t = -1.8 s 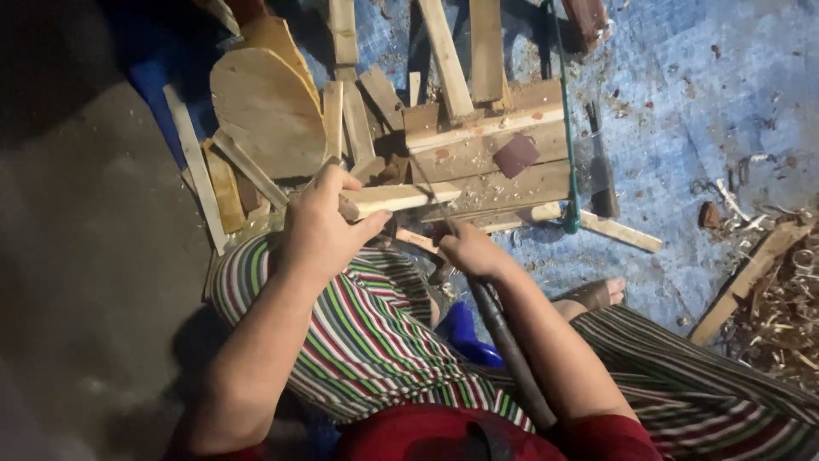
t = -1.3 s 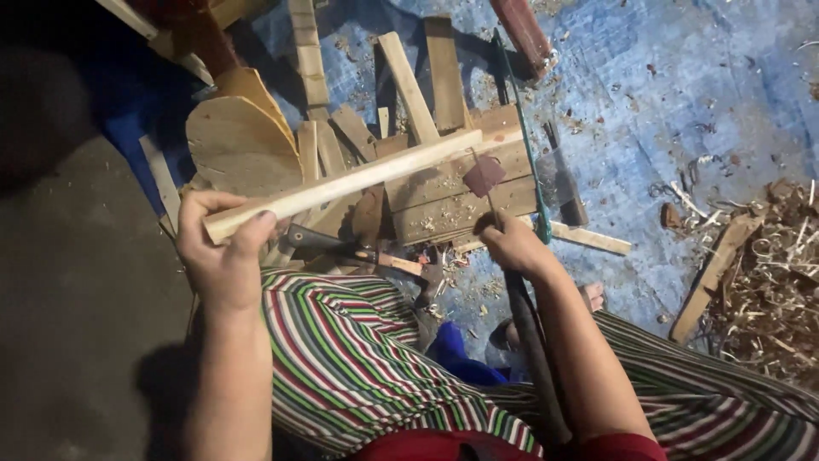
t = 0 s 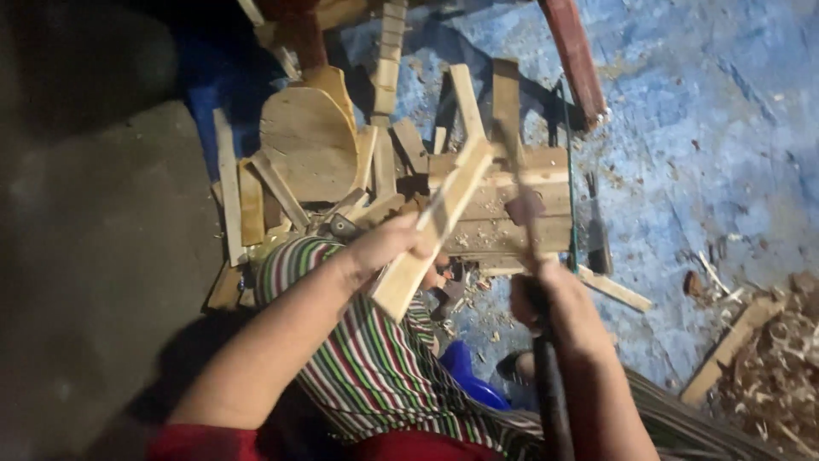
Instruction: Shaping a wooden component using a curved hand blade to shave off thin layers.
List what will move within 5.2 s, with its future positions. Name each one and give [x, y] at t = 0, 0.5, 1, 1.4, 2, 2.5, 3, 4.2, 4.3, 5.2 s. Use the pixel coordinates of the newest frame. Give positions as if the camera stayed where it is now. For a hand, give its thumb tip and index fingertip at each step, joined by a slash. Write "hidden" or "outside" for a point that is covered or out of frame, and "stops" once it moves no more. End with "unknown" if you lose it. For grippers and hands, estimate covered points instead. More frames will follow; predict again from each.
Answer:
curved billhook blade with long dark handle: [539, 288] [558, 284] [542, 295] [502, 324] [621, 294] [511, 310] [495, 317] [503, 302] [479, 313] [595, 303]
pale wooden slat: [435, 228] [435, 282] [444, 282] [453, 274] [442, 294] [444, 282] [433, 283] [432, 277] [432, 275] [429, 281]
left hand: [427, 251]/[439, 228] [407, 309]/[450, 270] [406, 316]/[451, 277] [417, 306]/[450, 281] [397, 326]/[439, 294] [409, 311]/[443, 275] [403, 308]/[434, 274] [407, 301]/[438, 268] [405, 297]/[432, 268] [393, 308]/[429, 267]
right hand: [552, 263]/[507, 265] [551, 264]/[547, 275] [528, 283]/[525, 269] [499, 315]/[490, 317] [622, 264]/[612, 263] [502, 295]/[502, 308] [484, 299]/[481, 312] [493, 285]/[497, 302] [467, 307]/[474, 319] [605, 268]/[582, 230]

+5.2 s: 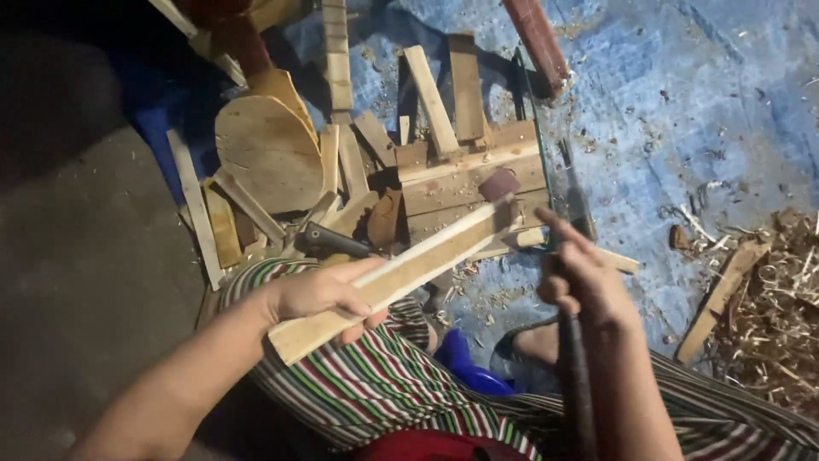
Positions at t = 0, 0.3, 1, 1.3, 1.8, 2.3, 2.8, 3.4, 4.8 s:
curved billhook blade with long dark handle: [564, 279] [520, 277] [526, 263] [550, 274] [556, 297] [456, 292] [431, 284] [439, 279] [473, 275]
pale wooden slat: [399, 278] [398, 280] [384, 264] [392, 245] [429, 216] [422, 227] [392, 239] [397, 235] [398, 244]
left hand: [365, 310]/[399, 263] [363, 312]/[401, 278] [380, 279]/[391, 258] [388, 257]/[401, 245] [423, 264]/[429, 210] [423, 278]/[421, 243] [388, 282]/[381, 253] [385, 290]/[378, 260] [386, 306]/[371, 265]
right hand: [569, 243]/[546, 206] [504, 262]/[515, 207] [498, 259]/[509, 215] [531, 280]/[528, 229] [551, 270]/[533, 255] [440, 293]/[435, 246] [410, 280]/[416, 282] [411, 271]/[438, 213] [442, 268]/[454, 257]

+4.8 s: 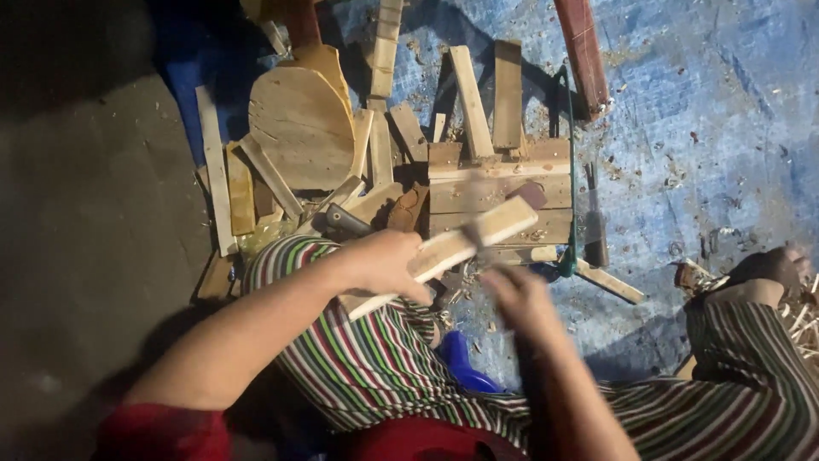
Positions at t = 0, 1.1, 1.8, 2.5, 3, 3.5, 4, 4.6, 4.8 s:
curved billhook blade with long dark handle: [505, 292] [582, 290] [560, 311] [501, 268] [485, 263] [465, 273] [462, 283] [479, 275] [466, 283]
pale wooden slat: [442, 252] [447, 277] [455, 229] [454, 212] [431, 221] [432, 222] stops
left hand: [426, 313]/[407, 269] [427, 289]/[444, 284] [451, 238]/[451, 223] [437, 220]/[432, 216] [410, 229]/[406, 220] [410, 238]/[410, 221] [402, 238]/[410, 225] [408, 251]/[409, 226] [404, 245]/[405, 220]
right hand: [477, 281]/[486, 271] [594, 263]/[570, 227] [546, 309]/[541, 291] [488, 259]/[489, 239] [474, 252]/[478, 256] [449, 264]/[450, 264] [448, 279]/[445, 271] [462, 265]/[465, 264] [450, 278]/[453, 272]

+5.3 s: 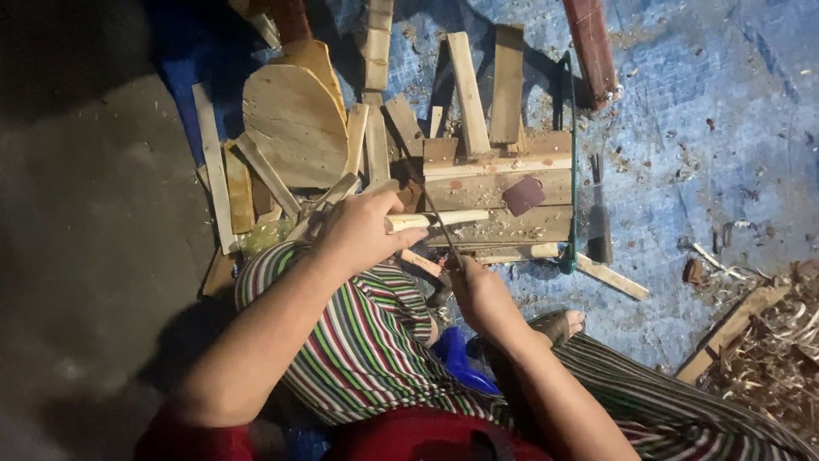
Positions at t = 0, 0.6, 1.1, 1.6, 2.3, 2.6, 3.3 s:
curved billhook blade with long dark handle: [466, 282] [486, 269] [482, 272] [467, 278] [473, 273] [468, 279] [600, 283]
pale wooden slat: [435, 219] [434, 221] [434, 225] [435, 231] [434, 220] [434, 218] [407, 176]
left hand: [421, 233]/[398, 213] [411, 233]/[398, 214] [413, 235]/[402, 214] [419, 248]/[408, 219] [411, 237]/[394, 208] [412, 236]/[400, 211] [379, 171]/[364, 163]
right hand: [452, 277]/[450, 268] [472, 255]/[475, 260] [471, 261]/[472, 260] [457, 274]/[456, 269] [460, 267]/[462, 264] [451, 269]/[452, 271] [592, 285]/[579, 264]

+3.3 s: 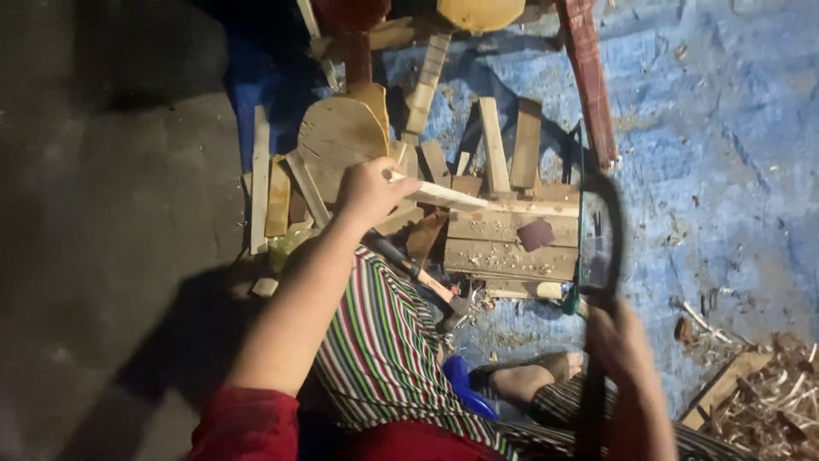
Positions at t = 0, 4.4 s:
pale wooden slat: [438, 193] [481, 168]
left hand: [414, 185]/[401, 178] [192, 234]/[187, 243]

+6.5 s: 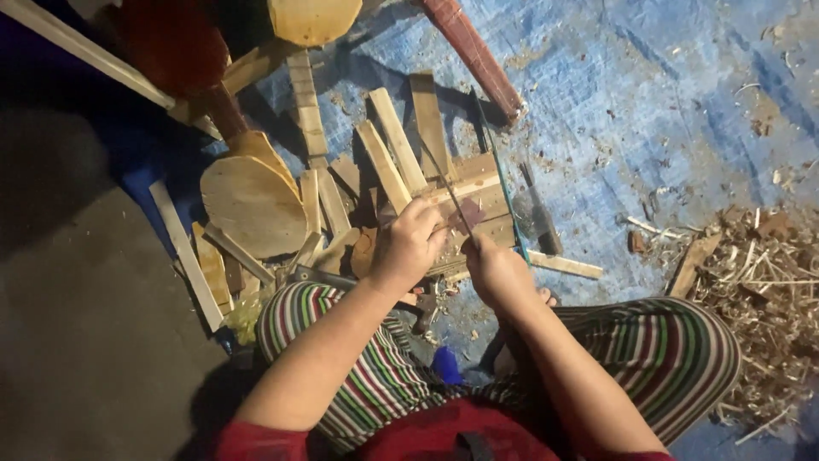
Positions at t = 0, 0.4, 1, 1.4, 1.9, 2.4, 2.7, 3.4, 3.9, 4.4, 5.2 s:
curved billhook blade with long dark handle: [481, 259] [482, 266] [470, 262] [459, 267] [464, 263] [456, 267] [460, 270] [460, 270] [450, 272] [450, 278] [438, 273]
short orange-brown wooden slat: [439, 227] [426, 233] [420, 234] [415, 236] [414, 230] [410, 231] [410, 234] [403, 228] [404, 246] stops
left hand: [445, 232]/[436, 230] [433, 237]/[423, 236] [421, 244]/[409, 237] [407, 242]/[404, 236] [398, 241]/[400, 228] [395, 239]/[394, 228] [392, 237]/[393, 227] [401, 235]/[387, 237] [407, 257]/[400, 245] [406, 261]/[398, 245] [398, 264]/[387, 251]
right hand: [465, 258]/[474, 259] [463, 267]/[465, 264] [455, 264]/[458, 262] [448, 267]/[453, 266] [448, 265]/[457, 270] [445, 270]/[449, 268] [445, 264]/[453, 268] [446, 269]/[451, 268] [438, 269]/[442, 267] [436, 280]/[436, 274] [427, 275]/[429, 271]

